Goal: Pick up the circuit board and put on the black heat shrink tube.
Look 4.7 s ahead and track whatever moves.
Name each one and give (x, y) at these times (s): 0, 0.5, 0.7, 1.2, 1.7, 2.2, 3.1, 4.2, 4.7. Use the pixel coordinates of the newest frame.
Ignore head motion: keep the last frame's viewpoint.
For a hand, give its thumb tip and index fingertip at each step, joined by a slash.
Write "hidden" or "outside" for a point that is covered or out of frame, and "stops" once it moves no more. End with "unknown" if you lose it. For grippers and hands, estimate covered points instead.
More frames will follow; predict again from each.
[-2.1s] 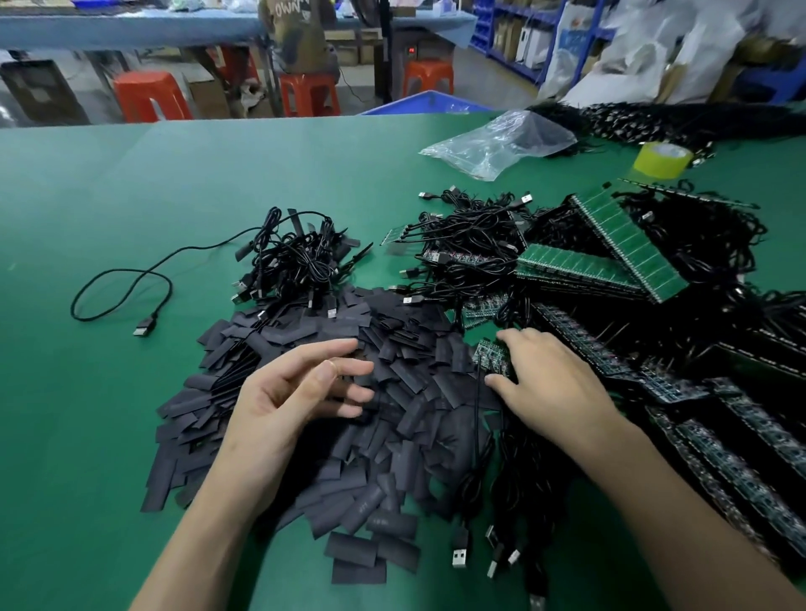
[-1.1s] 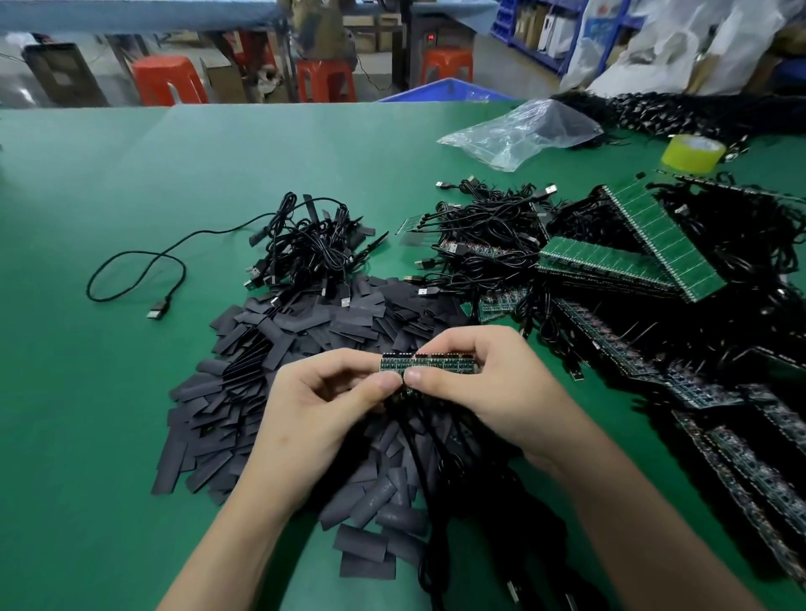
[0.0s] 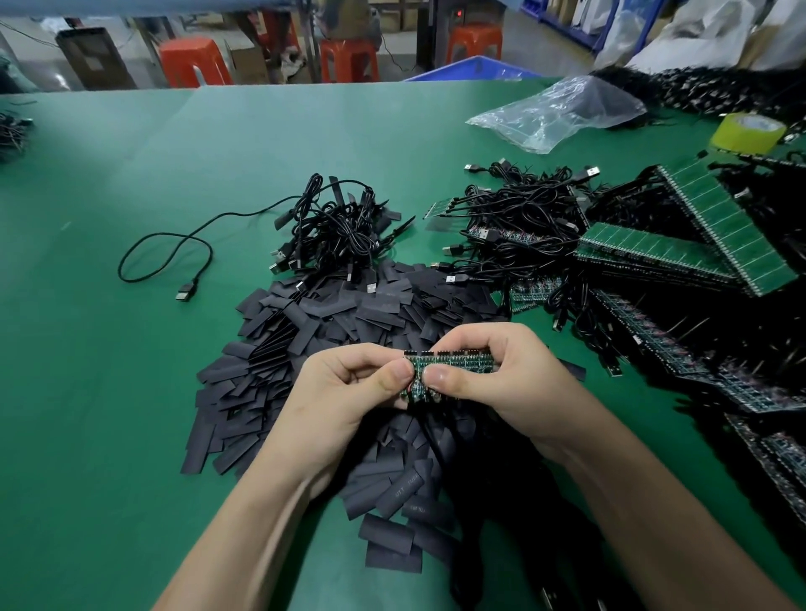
strip of green circuit boards with cables: (458, 364) (564, 339) hidden hidden hidden (535, 362) stops
small circuit board with black USB cable: (414, 373) (402, 361) (409, 361) (434, 311) (399, 340) (393, 348) (397, 385) (406, 378) (403, 375)
black heat shrink tube: hidden hidden hidden hidden (362, 450) (349, 357) (372, 381) (386, 378) (388, 375)
left hand: (421, 377)/(425, 370) (405, 360)/(405, 368) (429, 365)/(411, 365) (386, 410)/(378, 400) (377, 457)/(370, 429) (353, 371)/(351, 346) (377, 384)/(384, 365) (396, 386)/(398, 359) (396, 380)/(398, 358)
right hand: (422, 373)/(424, 373) (530, 345)/(544, 346) (500, 338)/(504, 318) (440, 336)/(433, 371) (409, 346)/(422, 389) (406, 349)/(438, 386) (402, 385)/(434, 411) (420, 372)/(425, 397) (411, 376)/(427, 394)

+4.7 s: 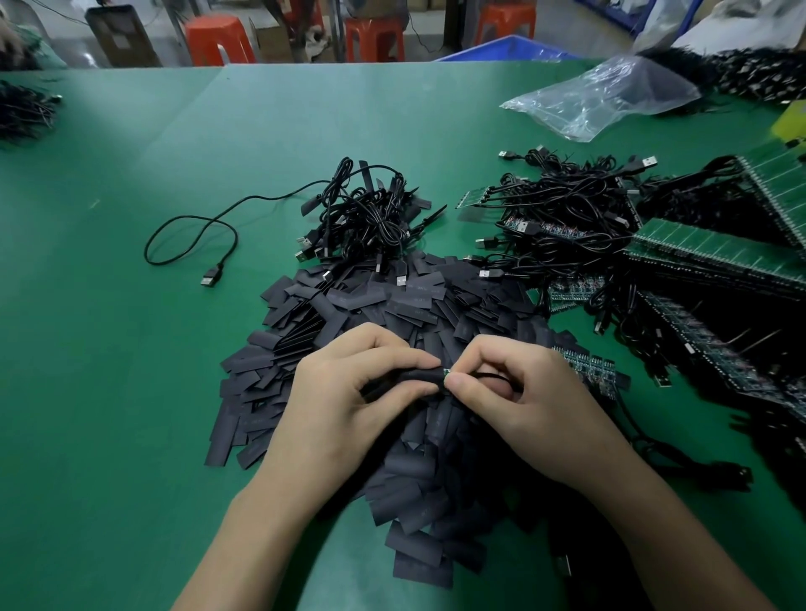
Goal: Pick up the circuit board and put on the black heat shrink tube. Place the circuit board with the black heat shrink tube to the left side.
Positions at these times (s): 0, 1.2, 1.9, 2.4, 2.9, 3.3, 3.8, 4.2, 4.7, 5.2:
strip of green circuit boards with cables: (588, 370) (588, 370) (588, 370) (588, 370) (588, 370) (588, 370) (588, 370) (596, 362) (528, 380) (514, 390)
small circuit board with black USB cable: (438, 377) (430, 345) (429, 345) (417, 339) (365, 272) (351, 105) hidden hidden hidden hidden
black heat shrink tube: (422, 377) (426, 342) (427, 342) (414, 337) (362, 271) (350, 104) hidden hidden hidden hidden
small circuit board with black USB cable: hidden hidden hidden hidden hidden hidden hidden (568, 353) (480, 383) (469, 395)
left hand: (431, 382)/(433, 358) (414, 353)/(402, 320) (442, 373)/(412, 315) (424, 359)/(397, 311) (383, 327)/(344, 280) (386, 337)/(393, 335) (389, 328)/(399, 346) (417, 346)/(424, 361) (484, 391)/(488, 372) (464, 394)/(469, 386)
right hand: (446, 379)/(464, 399) (452, 363)/(445, 379) (452, 369)/(444, 386) (447, 373)/(437, 382) (463, 301)/(462, 335) (383, 107)/(394, 125) (531, 336)/(540, 320) (553, 365)/(584, 348) (486, 380)/(492, 384) (479, 387)/(474, 390)

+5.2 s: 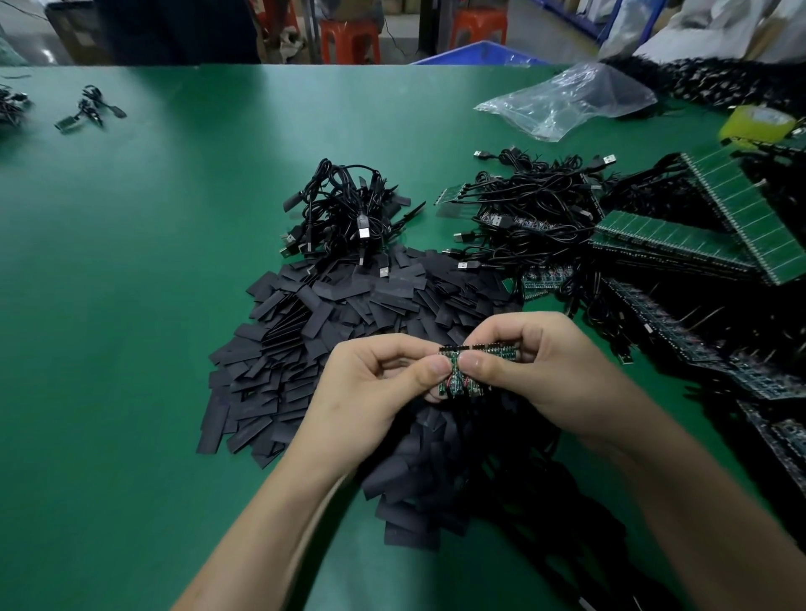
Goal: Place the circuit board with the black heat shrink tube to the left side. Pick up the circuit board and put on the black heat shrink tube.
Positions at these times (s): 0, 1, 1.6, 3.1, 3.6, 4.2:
strip of green circuit boards with cables: (489, 357) (575, 345) stops
small circuit board with black USB cable: (450, 369) (426, 342) (440, 284) (418, 333) (415, 352) (420, 379)
black heat shrink tube: hidden hidden (397, 396) (381, 329) (387, 344) (403, 377)
left hand: (445, 369)/(450, 362) (428, 346)/(427, 339) (426, 402)/(396, 372) (381, 340)/(380, 313) (385, 352)/(387, 328) (411, 379)/(414, 358)
right hand: (458, 360)/(455, 364) (432, 370)/(418, 408) (445, 296)/(452, 338) (434, 330)/(451, 381) (422, 349)/(468, 385) (420, 366)/(466, 403)

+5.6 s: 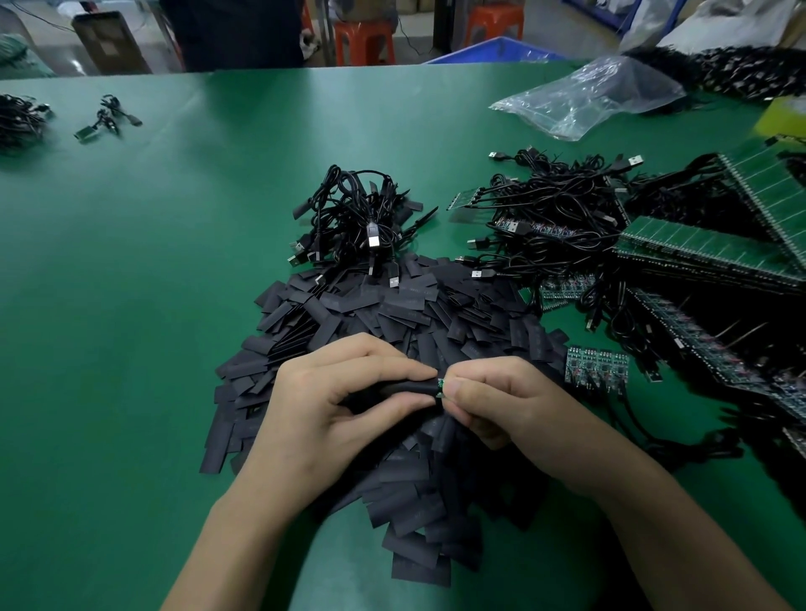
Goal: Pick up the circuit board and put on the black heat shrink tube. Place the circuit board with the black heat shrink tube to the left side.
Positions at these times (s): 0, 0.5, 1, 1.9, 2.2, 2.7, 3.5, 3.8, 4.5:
strip of green circuit boards with cables: (597, 368) (597, 368) (597, 368) (597, 368) hidden hidden (577, 358) (482, 368) (495, 396)
small circuit board with black USB cable: (432, 387) (417, 363) (416, 345) (401, 305) (364, 199) (329, 169) stops
black heat shrink tube: (411, 388) (406, 361) (414, 342) (398, 303) (361, 197) (327, 168) stops
small circuit board with black USB cable: hidden hidden hidden hidden hidden hidden (542, 357) (448, 375) (441, 390)
left hand: (425, 391)/(424, 367) (418, 373)/(408, 330) (412, 360)/(400, 319) (386, 339)/(373, 284) (332, 308)/(306, 256) (380, 332)/(386, 293) (447, 371)/(461, 343) (460, 379)/(452, 373) (446, 389)/(449, 384)
right hand: (443, 387)/(476, 431) (441, 374)/(430, 408) (440, 368)/(429, 408) (440, 330)/(425, 356) (403, 219)/(389, 242) (386, 168)/(391, 165) (542, 352)/(550, 362) (451, 371)/(455, 375) (472, 394)/(466, 394)

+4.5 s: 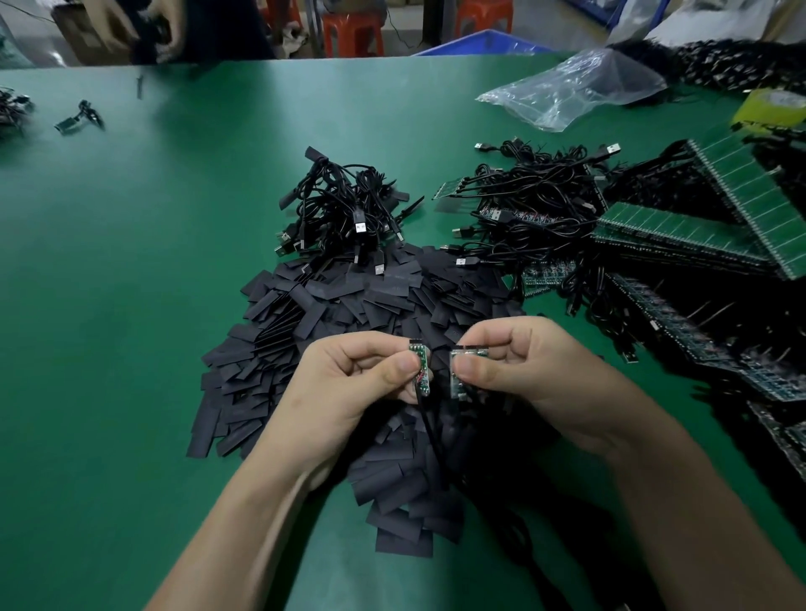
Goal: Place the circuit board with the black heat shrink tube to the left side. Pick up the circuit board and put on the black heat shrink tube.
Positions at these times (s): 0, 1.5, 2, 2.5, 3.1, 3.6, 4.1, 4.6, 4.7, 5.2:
strip of green circuit boards with cables: (470, 368) (563, 354) stops
small circuit board with black USB cable: (421, 367) (426, 292) (427, 297) (448, 293) (442, 299) (412, 323) (414, 333) (418, 327) (417, 327) (409, 349)
black heat shrink tube: hidden hidden (382, 308) (394, 321) (397, 345) (379, 331) (379, 333) (380, 331) (379, 331) (382, 346)
left hand: (425, 365)/(429, 361) (386, 326)/(372, 306) (366, 308)/(364, 315) (369, 312)/(374, 314) (404, 350)/(406, 327) (375, 333)/(380, 316) (374, 335)/(379, 318) (376, 334)/(379, 319) (378, 333)/(378, 319) (383, 350)/(382, 331)
right hand: (451, 369)/(446, 371) (426, 310)/(428, 349) (425, 314)/(429, 354) (419, 326)/(423, 345) (421, 338)/(416, 361) (432, 325)/(422, 354) (429, 329)/(437, 364) (433, 323)/(440, 358) (433, 323)/(440, 359) (419, 348)/(430, 379)

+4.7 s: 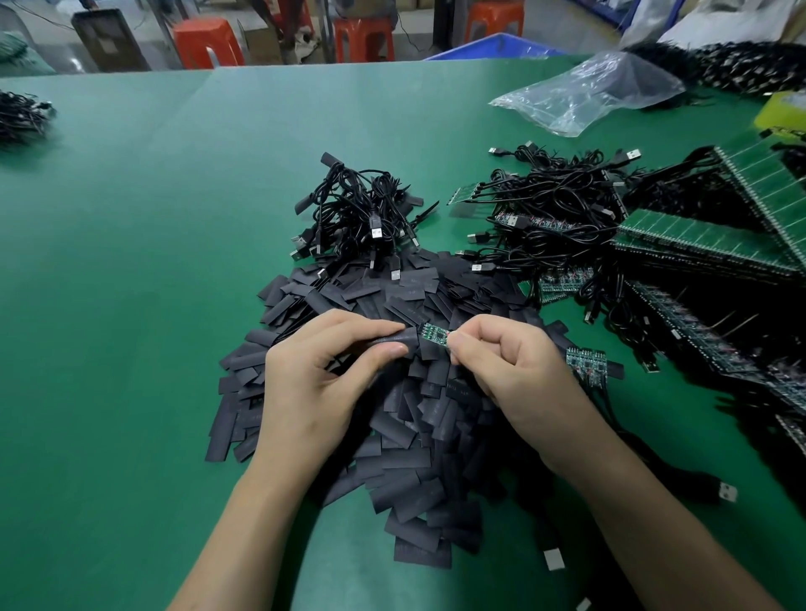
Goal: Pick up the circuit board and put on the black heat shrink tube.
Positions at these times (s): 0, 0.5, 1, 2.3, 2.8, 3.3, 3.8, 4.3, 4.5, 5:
small circuit board with black USB cable: (436, 335) (428, 358) (424, 383) (423, 367) (421, 341) (420, 337) (412, 331) (356, 308) (354, 275) (337, 118)
black heat shrink tube: (398, 339) (400, 354) (407, 382) (413, 367) (417, 339) (418, 334) (410, 330) (353, 306) (351, 274) (337, 117)
left hand: (396, 341)/(396, 327) (401, 358)/(400, 339) (420, 392)/(419, 363) (422, 372)/(421, 351) (406, 346)/(389, 320) (427, 356)/(396, 321) (414, 352)/(389, 314) (365, 324)/(335, 291) (367, 321)/(329, 271) (384, 329)/(373, 312)
right hand: (453, 332)/(458, 368) (437, 356)/(449, 388) (432, 377)/(438, 405) (440, 365)/(435, 387) (448, 348)/(440, 372) (442, 351)/(432, 373) (439, 358)/(429, 369) (431, 383)/(431, 399) (443, 327)/(435, 351) (326, 133)/(350, 136)

